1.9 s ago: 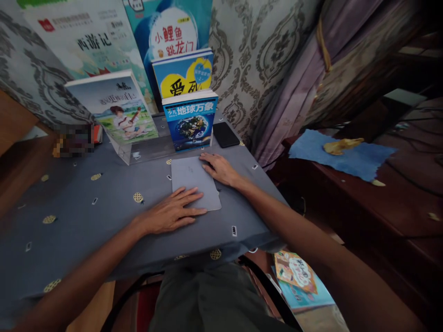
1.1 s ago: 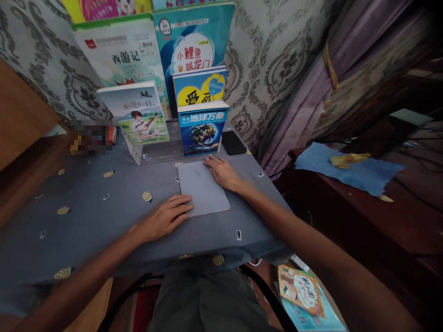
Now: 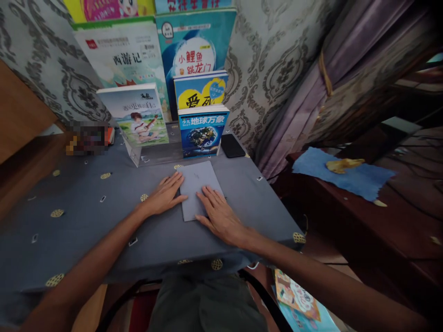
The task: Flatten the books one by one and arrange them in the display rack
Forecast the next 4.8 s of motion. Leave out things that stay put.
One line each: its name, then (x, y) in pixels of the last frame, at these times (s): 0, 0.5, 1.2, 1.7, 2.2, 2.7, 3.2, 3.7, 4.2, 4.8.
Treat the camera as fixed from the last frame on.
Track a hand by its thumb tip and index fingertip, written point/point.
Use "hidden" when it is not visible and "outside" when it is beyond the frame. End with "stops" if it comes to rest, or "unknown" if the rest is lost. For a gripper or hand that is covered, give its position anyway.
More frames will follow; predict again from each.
left hand: (187, 196)/(185, 178) (187, 187)/(185, 171) (186, 186)/(187, 179) (220, 191)/(205, 187) (214, 186)/(210, 186) (207, 182)/(206, 187) (208, 182)/(207, 189) (207, 225)/(211, 210) unknown
right hand: (194, 216)/(194, 194) (193, 195)/(193, 180) (212, 164)/(206, 161) (213, 159)/(210, 165) (219, 155)/(214, 163) (216, 161)/(214, 165) (212, 164)/(213, 167) (211, 169)/(211, 165) (211, 165)/(209, 162) (195, 181)/(195, 170)

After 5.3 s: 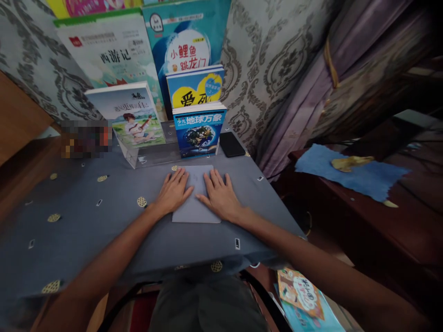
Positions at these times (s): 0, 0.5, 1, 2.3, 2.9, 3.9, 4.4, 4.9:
grey notebook: (196, 194) (194, 192) (195, 192) (176, 168) (181, 165) (182, 165) (161, 161) (127, 164)
left hand: (191, 186)/(190, 174) (185, 185)/(183, 173) (184, 176)/(187, 178) (152, 155)/(161, 161) (169, 174)/(159, 160) (168, 177)/(158, 161) (151, 172)/(147, 160) (122, 159)/(117, 152)
right hand: (195, 192)/(203, 174) (194, 216)/(202, 191) (200, 213)/(203, 189) (195, 163)/(191, 159) (198, 173)/(197, 174) (196, 173)/(195, 173) (180, 170)/(175, 171) (157, 159)/(143, 152)

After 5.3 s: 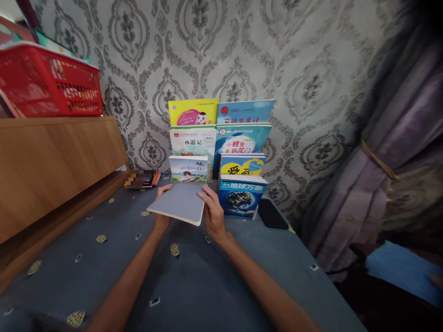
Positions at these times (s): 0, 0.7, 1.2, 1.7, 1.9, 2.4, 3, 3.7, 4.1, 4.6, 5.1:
grey notebook: (180, 203) (186, 177) (191, 172) (190, 174) (190, 176) stops
left hand: (173, 195)/(170, 189) (174, 179)/(173, 180) (177, 178)/(176, 173) (177, 181)/(177, 175) (177, 181)/(177, 174) (178, 181)/(175, 173) (179, 181)/(176, 173) (178, 179)/(174, 173) (178, 179)/(172, 169) stops
right hand: (204, 201)/(196, 193) (206, 182)/(200, 176) (205, 182)/(203, 173) (205, 184)/(204, 173) stops

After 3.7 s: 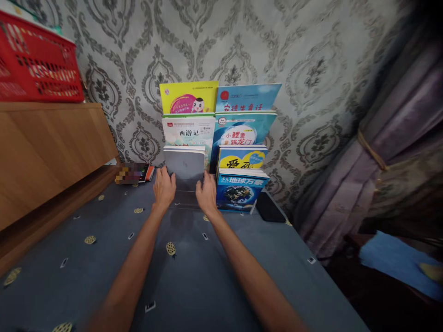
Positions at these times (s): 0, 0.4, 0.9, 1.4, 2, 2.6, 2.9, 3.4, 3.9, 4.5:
black book with colorful pictures: (134, 174) (134, 174) (134, 174) (134, 174) (134, 174) (134, 175) (134, 175) (136, 178) (136, 180) (144, 204)
left hand: (172, 174)/(167, 167) (172, 174)/(165, 163) (170, 172)/(166, 160) (171, 172)/(166, 160) (155, 174)/(154, 169) (146, 189)/(146, 186) (146, 187)/(145, 182) (142, 190)/(139, 182) (139, 191)/(141, 183) (151, 217)/(151, 219)
right hand: (199, 181)/(203, 170) (199, 181)/(202, 170) (200, 181)/(200, 170) (200, 181)/(200, 169) (192, 198)/(198, 182) (176, 231)/(170, 224) (175, 231)/(170, 224) (175, 231)/(170, 225) (176, 230)/(170, 225) (177, 227)/(171, 220)

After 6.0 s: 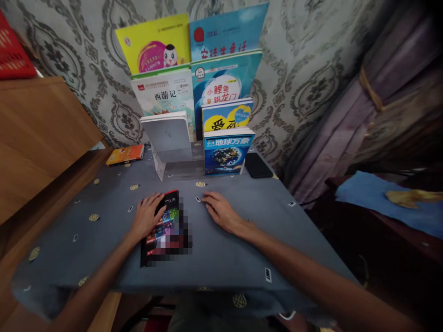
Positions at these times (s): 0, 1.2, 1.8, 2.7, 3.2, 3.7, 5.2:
black book with colorful pictures: (162, 227) (243, 223) (248, 225) (245, 226) stops
left hand: (163, 206)/(165, 196) (237, 200)/(237, 189) (219, 195)/(224, 190) (215, 194)/(220, 194) (223, 199)/(230, 198) (244, 201)/(251, 196) (259, 215)/(262, 207)
right hand: (207, 205)/(199, 202) (248, 187)/(239, 184) (229, 210)/(218, 200) (249, 190)/(247, 195) (254, 184)/(251, 191) (256, 181)/(251, 186) (257, 181)/(250, 184)

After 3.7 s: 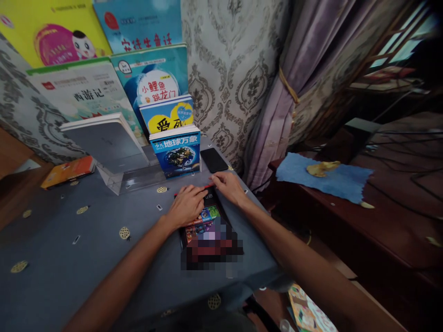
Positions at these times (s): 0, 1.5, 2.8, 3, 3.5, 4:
left hand: (202, 199)/(209, 192) (216, 210)/(219, 201) (225, 266)/(239, 260) (224, 264)/(239, 261) (224, 265)/(238, 260) (193, 278)/(210, 271)
right hand: (212, 177)/(208, 182) (212, 176)/(208, 180) (226, 222)/(217, 220) (248, 263)/(232, 252) (247, 269)/(231, 255) (246, 272)/(227, 258)

